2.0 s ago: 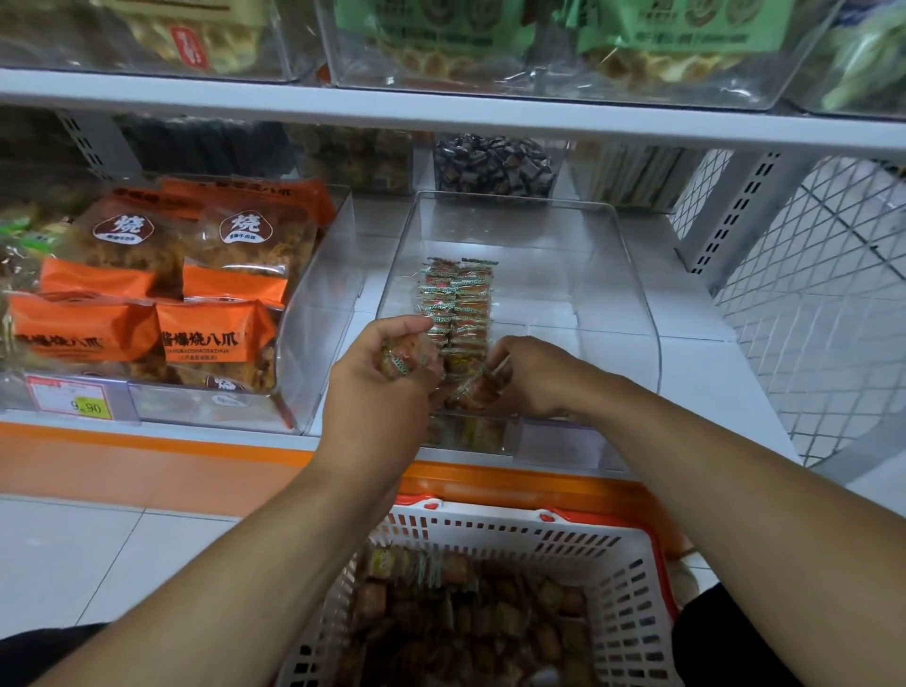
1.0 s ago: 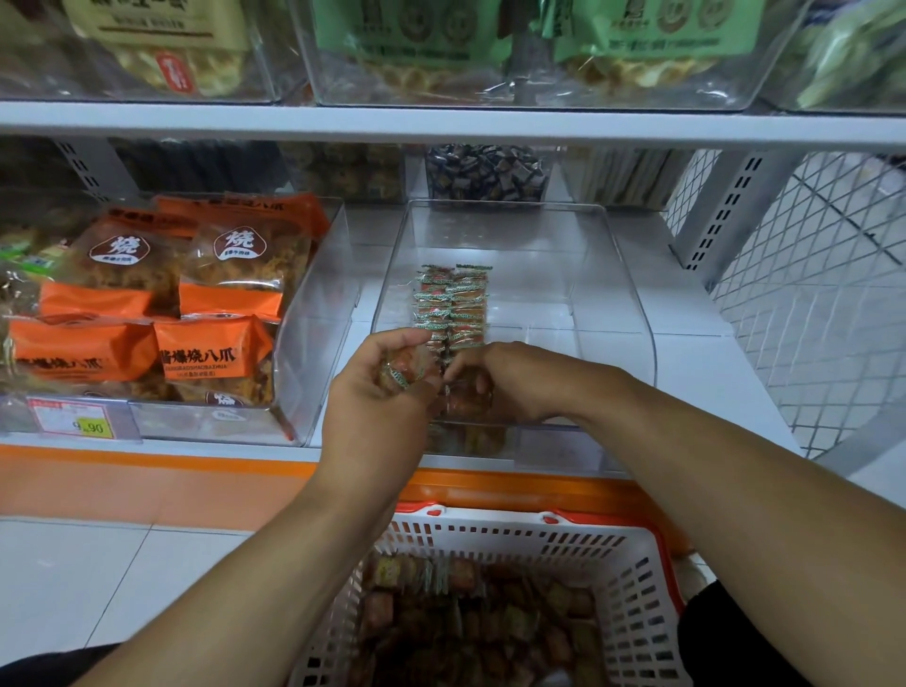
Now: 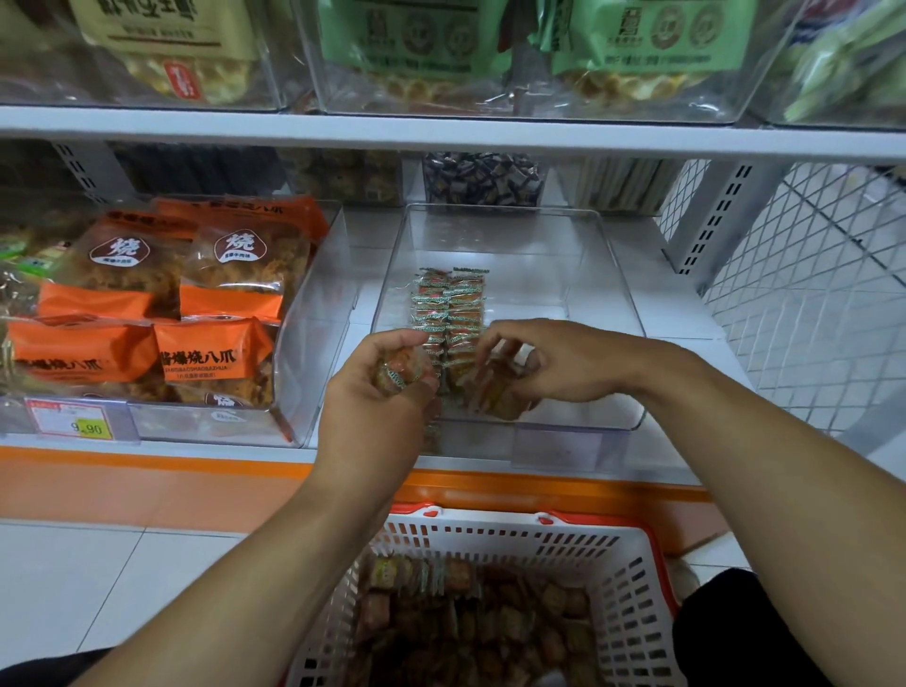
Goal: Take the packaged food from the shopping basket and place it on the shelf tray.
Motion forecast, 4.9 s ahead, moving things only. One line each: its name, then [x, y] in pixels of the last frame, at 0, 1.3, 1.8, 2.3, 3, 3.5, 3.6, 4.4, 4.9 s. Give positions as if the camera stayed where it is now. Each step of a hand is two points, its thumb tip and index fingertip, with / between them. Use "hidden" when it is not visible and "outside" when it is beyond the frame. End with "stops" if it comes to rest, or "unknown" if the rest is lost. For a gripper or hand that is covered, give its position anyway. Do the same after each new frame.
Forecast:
small wrapped brown snack packets: [498, 392] [489, 378] [499, 333] [494, 347] [525, 364] [484, 402] [480, 405] [457, 423] [457, 423]
small wrapped brown snack packets: [401, 368] [441, 385] [437, 344] [431, 339] [383, 346] [394, 354] [394, 354] [410, 348] [380, 358]
left hand: [427, 381]/[432, 343] [455, 364]/[476, 372] [415, 318]/[450, 317] [443, 328]/[460, 312] [423, 323]/[421, 313] [429, 334]/[429, 320] [429, 336]/[428, 320] [407, 375]/[430, 313] [391, 372]/[388, 309]
right hand: [505, 395]/[474, 364] [504, 397]/[462, 348] [505, 342]/[464, 332] [497, 356]/[453, 338] [530, 382]/[502, 354] [481, 417]/[497, 328] [474, 419]/[484, 327] [463, 345]/[458, 333] [493, 410]/[478, 378]

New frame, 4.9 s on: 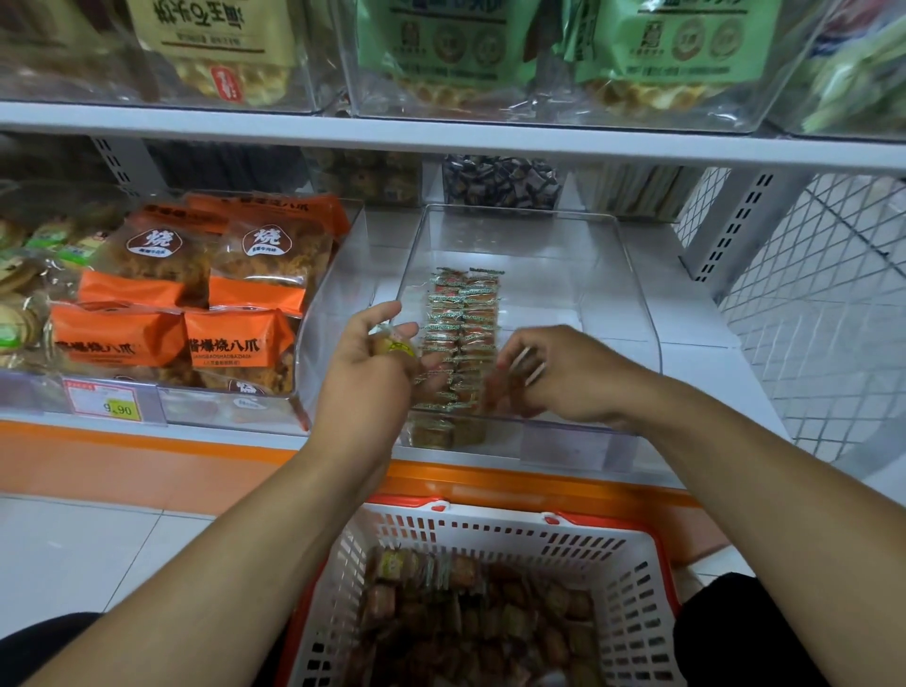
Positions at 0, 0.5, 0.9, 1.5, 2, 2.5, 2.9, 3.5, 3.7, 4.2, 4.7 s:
small wrapped brown snack packets: [396, 351] [427, 367] [436, 371] [419, 374] [449, 345] [537, 303] [517, 294] stops
yellow-labelled wrapped snack packet: [503, 388] [453, 312] [486, 341] [475, 407] [468, 430] stops
left hand: [407, 366]/[406, 305] [424, 315]/[454, 317] [433, 338]/[463, 321] [409, 353]/[430, 321] [438, 330]/[440, 278] [520, 394]/[494, 392] [520, 396]/[485, 407] [486, 371]/[486, 371] [487, 472]/[473, 481] [403, 677]/[408, 587] [426, 600]/[405, 556]
right hand: [504, 407]/[491, 375] [487, 351]/[457, 320] [481, 357]/[489, 316] [491, 409]/[471, 415] [489, 323]/[475, 315] [535, 314]/[541, 292] [544, 290]/[549, 277] [539, 266]/[524, 236] [529, 382]/[519, 377] [505, 641]/[517, 625] [457, 595]/[450, 555]

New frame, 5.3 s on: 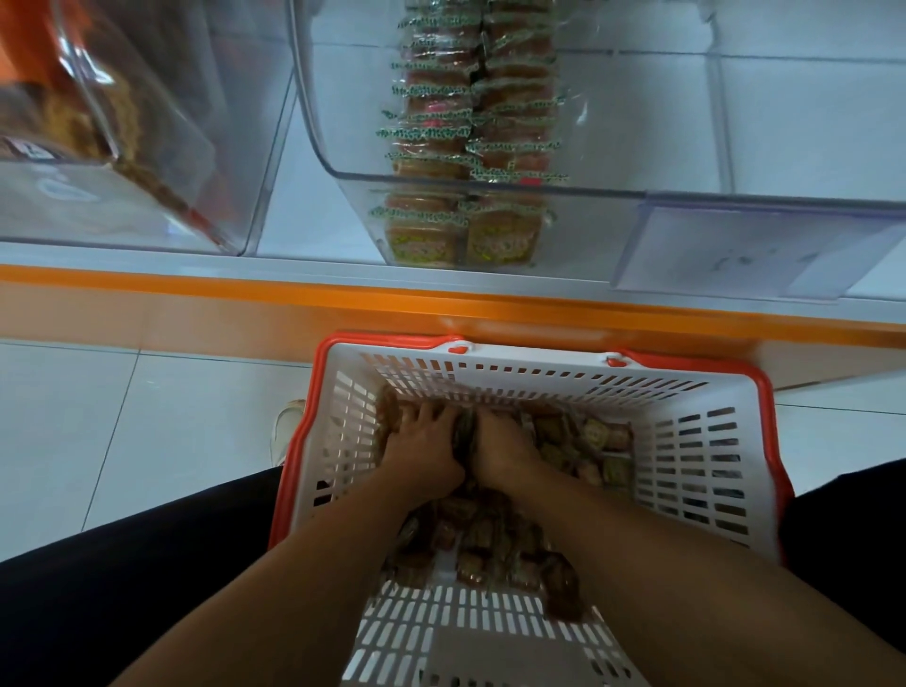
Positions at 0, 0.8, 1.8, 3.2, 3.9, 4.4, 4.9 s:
handful of wrapped snack cubes: [463, 432] [491, 431] hidden [564, 38] [560, 42] outside outside
left hand: [459, 471]/[455, 408] [481, 453]/[499, 439] unknown
right hand: [458, 435]/[460, 411] [509, 447]/[505, 417] unknown

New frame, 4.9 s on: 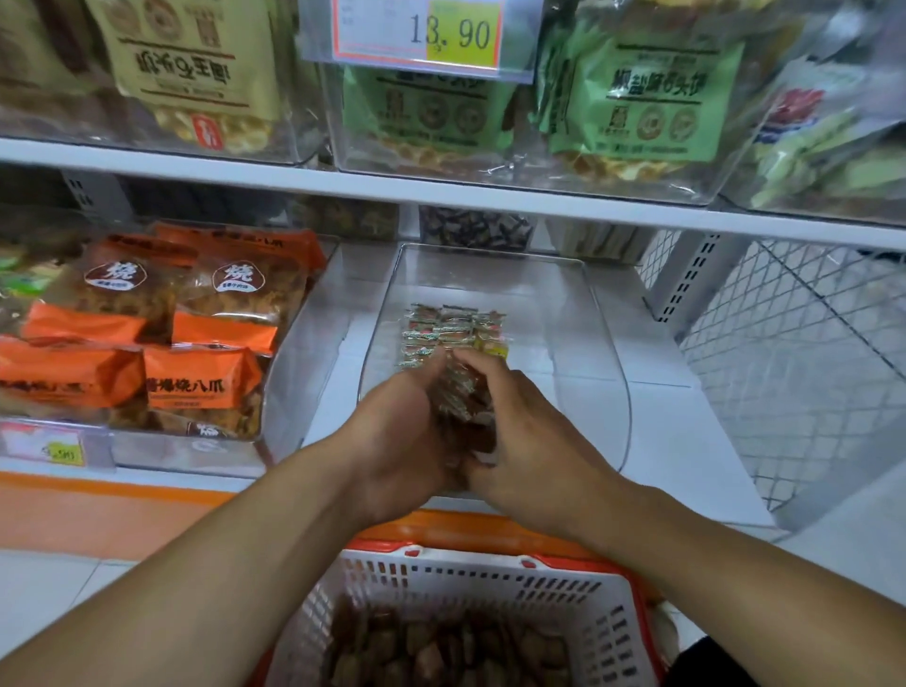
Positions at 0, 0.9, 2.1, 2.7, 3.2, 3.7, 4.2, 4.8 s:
handful of wrapped snack cubes: [463, 401] [474, 365] [493, 357] [491, 361] [489, 365] [490, 350] stops
left hand: [447, 350]/[502, 381] [480, 368]/[471, 353] [486, 449]/[462, 395] [490, 447]/[458, 411] [491, 445]/[461, 414] [430, 556]/[426, 528] outside/[381, 683] [422, 686]/[411, 661]
right hand: [445, 461]/[450, 344] [497, 343]/[460, 352] [473, 374]/[512, 315] [491, 372]/[520, 321] [485, 380]/[515, 322] [508, 478]/[471, 456] [437, 672]/[461, 653] [428, 658]/[435, 616]

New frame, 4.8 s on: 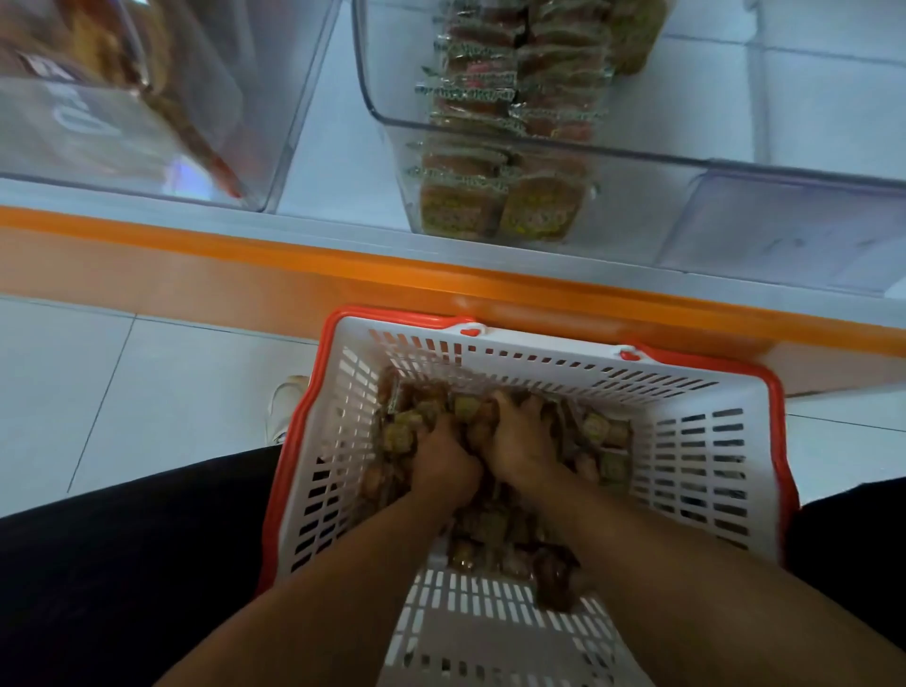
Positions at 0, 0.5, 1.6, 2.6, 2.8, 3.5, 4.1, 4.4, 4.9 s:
handful of wrapped snack cubes: [477, 436] [485, 443] hidden outside outside outside outside [557, 17] outside
left hand: [474, 454]/[463, 430] [480, 463]/[478, 420] unknown
right hand: [480, 430]/[489, 393] [492, 452]/[487, 416] unknown

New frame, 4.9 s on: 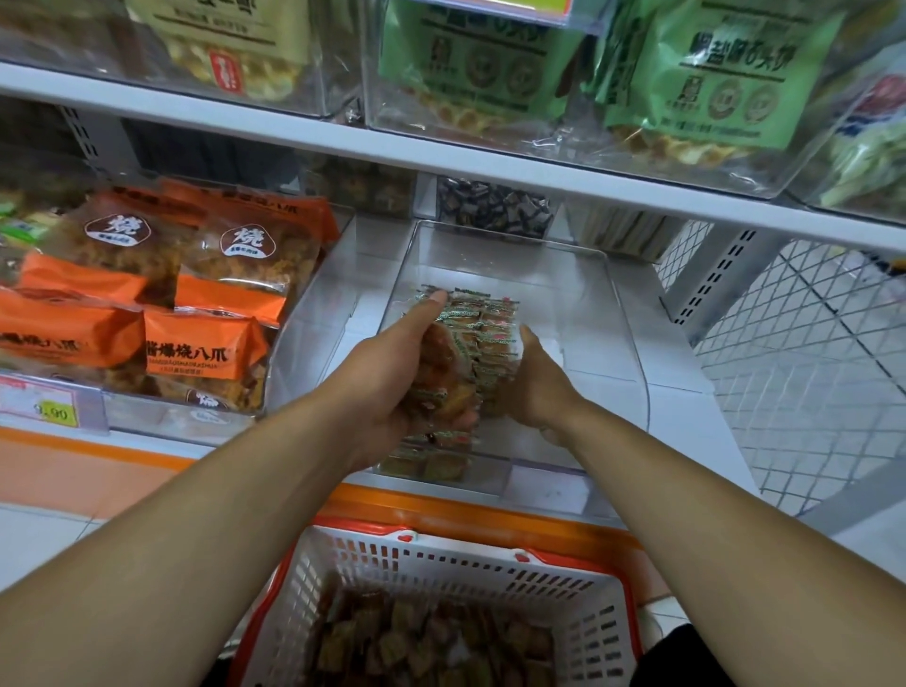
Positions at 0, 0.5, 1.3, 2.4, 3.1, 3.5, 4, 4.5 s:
handful of wrapped snack cubes: [447, 382] [464, 388] [488, 369] [498, 409] stops
left hand: [451, 292]/[460, 358] [449, 305]/[490, 354] [487, 338]/[498, 308] [475, 428]/[464, 422] [469, 431]/[465, 425] outside outside outside
right hand: [466, 389]/[495, 332] [435, 423]/[437, 334] [486, 396]/[497, 351] [516, 424]/[524, 363] [529, 391]/[506, 350] outside outside/[448, 646] outside/[429, 686]

